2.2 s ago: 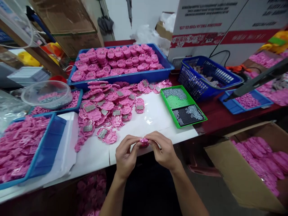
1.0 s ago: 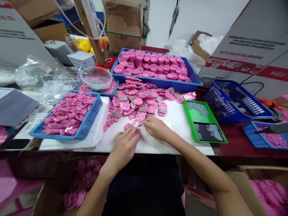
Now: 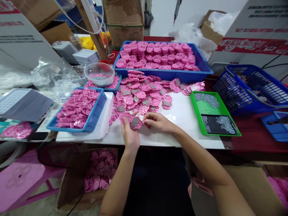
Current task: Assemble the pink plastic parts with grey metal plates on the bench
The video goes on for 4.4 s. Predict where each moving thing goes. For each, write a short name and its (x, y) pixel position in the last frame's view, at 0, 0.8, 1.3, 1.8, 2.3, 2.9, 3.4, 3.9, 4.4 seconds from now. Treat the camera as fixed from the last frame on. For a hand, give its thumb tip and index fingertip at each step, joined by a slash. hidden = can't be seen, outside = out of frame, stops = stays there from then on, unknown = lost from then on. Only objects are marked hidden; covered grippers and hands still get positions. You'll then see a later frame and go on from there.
pink plastic shell with grey plate: (134, 122) (148, 132) (149, 130) (144, 132) (144, 129) (147, 130) (150, 135) stops
small pink plastic clip: hidden hidden hidden hidden (116, 106) (162, 118) (166, 132) stops
left hand: (104, 115)/(110, 113) (130, 126)/(131, 128) (131, 123)/(132, 130) (126, 121)/(129, 118) (126, 122)/(131, 121) (127, 124)/(129, 117) (130, 126)/(129, 118) (130, 126)/(130, 120) (132, 126)/(132, 126)
right hand: (123, 120)/(123, 121) (130, 121)/(128, 123) (130, 121)/(129, 123) (95, 117)/(93, 119) (97, 110)/(97, 111) (146, 123)/(141, 119) (149, 134)/(143, 130) (145, 132)/(142, 127) (146, 131)/(142, 127)

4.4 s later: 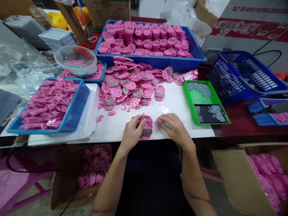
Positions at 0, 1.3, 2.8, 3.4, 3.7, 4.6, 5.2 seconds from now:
pink plastic shell with grey plate: (146, 127) (147, 125) (147, 126) (161, 122) (164, 126) (158, 123) (156, 124)
small pink plastic clip: (160, 121) (156, 121) (146, 119) hidden hidden hidden hidden
left hand: (125, 119)/(126, 119) (124, 118)/(126, 117) (124, 119)/(127, 119) (130, 125)/(134, 120) (131, 129)/(135, 122) (128, 125)/(130, 120) (128, 125)/(128, 121)
right hand: (140, 123)/(136, 119) (137, 123)/(134, 120) (131, 125)/(125, 119) (135, 125)/(134, 117) (138, 128)/(135, 123) (131, 126)/(130, 119) (132, 125)/(129, 122)

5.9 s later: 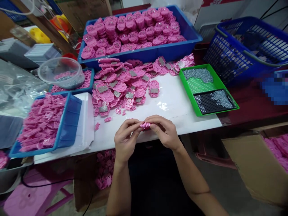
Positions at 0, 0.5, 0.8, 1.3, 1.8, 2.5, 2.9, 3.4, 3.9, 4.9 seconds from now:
pink plastic shell with grey plate: (145, 126) (162, 130) (179, 91) (197, 50) (180, 51) stops
pink plastic shell with grey plate: (154, 89) (154, 89) (154, 89) (154, 89) (158, 83) (96, 151) (104, 128) (104, 126) (87, 135) (89, 134)
small pink plastic clip: hidden hidden hidden hidden hidden (127, 111) (125, 104) (123, 108) (118, 108) hidden
left hand: (120, 127)/(122, 122) (124, 125)/(127, 122) (115, 121)/(114, 116) (108, 120)/(110, 117) (105, 123)/(106, 118) (92, 133)/(95, 125) (101, 120)/(103, 118) (103, 119)/(105, 120) (99, 119)/(102, 122) (92, 120)/(96, 113)
right hand: (129, 126)/(125, 124) (134, 125)/(128, 122) (150, 84)/(150, 76) (167, 58)/(173, 52) (132, 98)/(133, 78) (107, 121)/(107, 120) (101, 111)/(103, 112) (99, 115)/(104, 116) (93, 112)/(99, 115) (92, 107)/(94, 108)

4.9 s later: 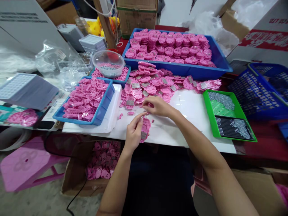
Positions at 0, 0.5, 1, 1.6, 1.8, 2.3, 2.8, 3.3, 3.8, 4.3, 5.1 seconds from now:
pink plastic shell with grey plate: (144, 130) (145, 129) (159, 133) (158, 133) (159, 134) (164, 133) (164, 134) (164, 131) (166, 127) (164, 124) (167, 132)
small pink plastic clip: (141, 106) (165, 116) (169, 120) (162, 125) (162, 125) hidden hidden hidden hidden hidden hidden
left hand: (121, 118)/(124, 113) (123, 119)/(124, 113) (135, 122)/(139, 114) (136, 123)/(140, 117) (138, 123)/(141, 118) (142, 123)/(145, 117) (145, 122)/(148, 119) (150, 121)/(150, 119) (152, 120)/(154, 118) (150, 118)/(151, 117) (150, 121)/(149, 123)
right hand: (121, 107)/(122, 108) (146, 118)/(144, 118) (150, 120)/(146, 119) (145, 128)/(142, 122) (145, 129)/(143, 123) (151, 130)/(146, 123) (154, 133)/(147, 125) (153, 132)/(148, 124) (155, 131)/(150, 123) (152, 130)/(151, 122) (153, 133)/(151, 125)

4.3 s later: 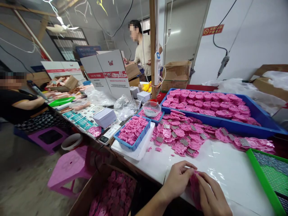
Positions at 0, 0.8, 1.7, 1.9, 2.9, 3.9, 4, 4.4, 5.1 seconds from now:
pink plastic shell with grey plate: (195, 187) (203, 201) outside outside (209, 207) (205, 195) (205, 195) (207, 196) outside
left hand: (174, 169)/(176, 169) (174, 173)/(174, 176) (185, 201)/(185, 190) (187, 204)/(187, 194) (185, 186)/(181, 186) (185, 184)/(182, 180) (184, 183)/(182, 179) (181, 182)/(181, 178) (182, 186)/(180, 178)
right hand: (178, 187)/(175, 173) (179, 191)/(175, 177) (186, 209)/(188, 202) (187, 210)/(190, 205) (184, 201)/(182, 191) (189, 188)/(189, 180) (189, 187)/(189, 181) (190, 187)/(190, 184) (196, 197)/(194, 192)

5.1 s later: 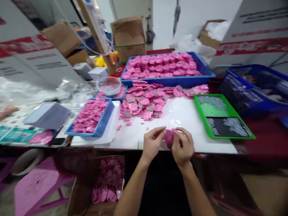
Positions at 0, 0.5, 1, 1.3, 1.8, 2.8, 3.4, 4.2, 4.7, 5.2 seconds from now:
pink plastic shell with grey plate: (170, 138) (171, 143) (170, 144) (170, 145) (170, 144) (169, 147) (170, 148) (169, 149) (168, 150) (167, 149)
left hand: (145, 132)/(144, 127) (145, 134)/(143, 130) (145, 136)/(142, 132) (144, 134)/(141, 132) (145, 135)/(144, 132) (142, 136)/(142, 134) (139, 139)/(143, 138) (134, 139)/(144, 140) (138, 141)/(142, 140) (142, 140)/(140, 134)
right hand: (155, 135)/(153, 132) (156, 137)/(154, 132) (154, 140)/(152, 134) (153, 141)/(149, 134) (153, 141)/(149, 135) (152, 139)/(148, 135) stops

